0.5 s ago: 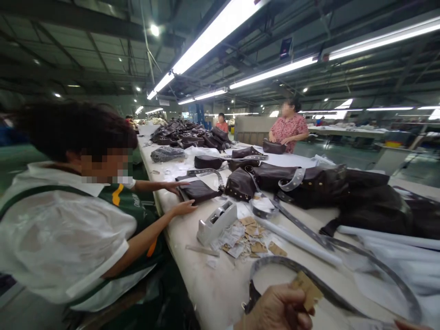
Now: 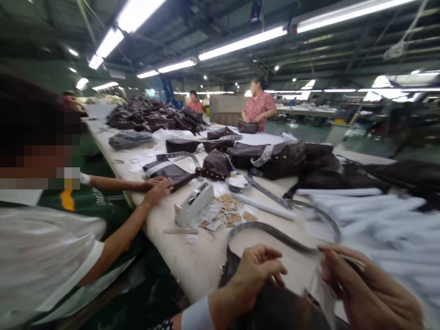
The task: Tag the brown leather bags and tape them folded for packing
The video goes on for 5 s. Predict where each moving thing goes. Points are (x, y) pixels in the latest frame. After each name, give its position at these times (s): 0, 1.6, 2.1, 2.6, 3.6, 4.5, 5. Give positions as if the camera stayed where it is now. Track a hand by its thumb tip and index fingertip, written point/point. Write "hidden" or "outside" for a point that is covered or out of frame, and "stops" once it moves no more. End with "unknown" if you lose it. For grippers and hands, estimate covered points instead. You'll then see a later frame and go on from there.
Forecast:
brown leather bag with studded strap: (275, 307) (275, 307) (275, 307) (275, 307) outside outside outside
kraft paper hang tag: (323, 295) (342, 286) hidden hidden hidden outside outside
left hand: (283, 268)/(282, 261) (340, 271)/(348, 275) (352, 280)/(346, 276) (309, 274)/(312, 276) outside outside outside

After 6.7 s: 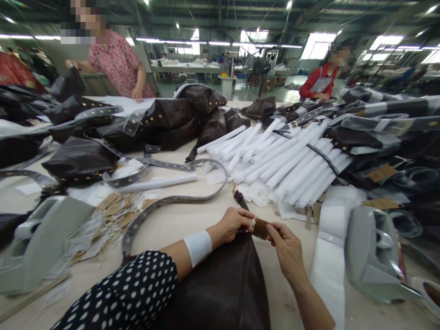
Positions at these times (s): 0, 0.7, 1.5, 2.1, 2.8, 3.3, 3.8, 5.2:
brown leather bag with studded strap: (220, 286) (218, 290) (220, 287) (221, 290) (219, 288) (215, 284) (216, 286) (188, 270)
kraft paper hang tag: (261, 228) (255, 225) (252, 225) (253, 225) (250, 219) (245, 202) (244, 221) (249, 265)
left hand: (251, 227)/(256, 220) (252, 226)/(255, 221) (250, 225)/(251, 225) (249, 224)/(250, 226) (248, 218)/(251, 221) (251, 214)/(253, 221) (252, 230)/(245, 239) (245, 302)/(241, 293)
right hand: (267, 224)/(266, 227) (253, 223)/(256, 219) (261, 223)/(260, 223) (262, 229)/(261, 230) (251, 237)/(249, 237) (250, 238)/(246, 240) (247, 241)/(246, 234) (420, 261)/(419, 265)

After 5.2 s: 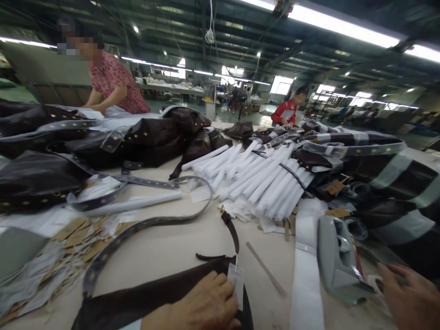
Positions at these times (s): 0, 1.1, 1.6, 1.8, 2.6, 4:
brown leather bag with studded strap: (172, 301) (166, 301) (207, 315) (207, 315) (207, 319) (206, 306)
small translucent wrapping sheet: (267, 225) (264, 221) (270, 265) (267, 264) (258, 266) (243, 268)
left hand: (233, 328)/(228, 319) (235, 318)/(229, 312) (269, 261)/(264, 259) (266, 264)/(261, 259) (248, 253)/(258, 251) (232, 204)/(228, 204)
right hand: (364, 257)/(366, 262) (269, 226)/(271, 236) (302, 250)/(278, 248) (271, 261)/(269, 259) (268, 263)/(264, 255) (283, 252)/(285, 248)

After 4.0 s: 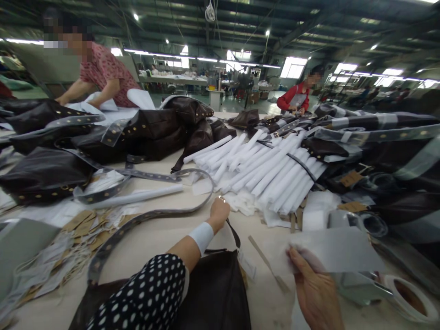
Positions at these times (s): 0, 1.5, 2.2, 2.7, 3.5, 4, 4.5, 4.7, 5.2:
long translucent wrapping strip: (327, 250) (308, 205) (285, 199) (269, 191) (260, 191) (259, 189) (258, 188) (257, 187) (252, 191)
left hand: (235, 198)/(231, 197) (269, 221)/(265, 216) (254, 228)/(253, 223) (250, 221)/(250, 214) (248, 218)/(249, 212) (247, 218)/(248, 213) (245, 218)/(248, 213) (245, 218)/(247, 213) (242, 216)/(244, 214)
right hand: (288, 250)/(290, 245) (278, 210)/(278, 210) (259, 214)/(259, 210) (259, 212)/(260, 210) (252, 217)/(250, 208) (250, 213)/(245, 212) (252, 215)/(247, 209) (251, 213)/(247, 208) (244, 213)/(242, 213)

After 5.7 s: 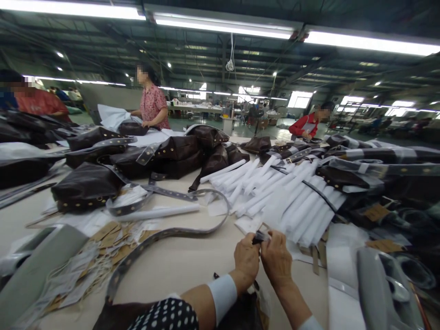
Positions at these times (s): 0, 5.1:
brown leather bag with studded strap: (223, 318) (245, 251)
long translucent wrapping strip: (271, 218) (247, 238)
left hand: (259, 246)/(261, 244) (242, 247)/(241, 256)
right hand: (268, 238)/(266, 233) (250, 264)/(248, 254)

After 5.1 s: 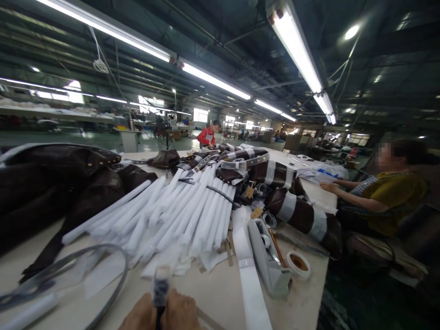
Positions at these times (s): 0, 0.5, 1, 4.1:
brown leather bag with studded strap: (159, 307) outside outside hidden
long translucent wrapping strip: (162, 284) (162, 294) (162, 307) (150, 325)

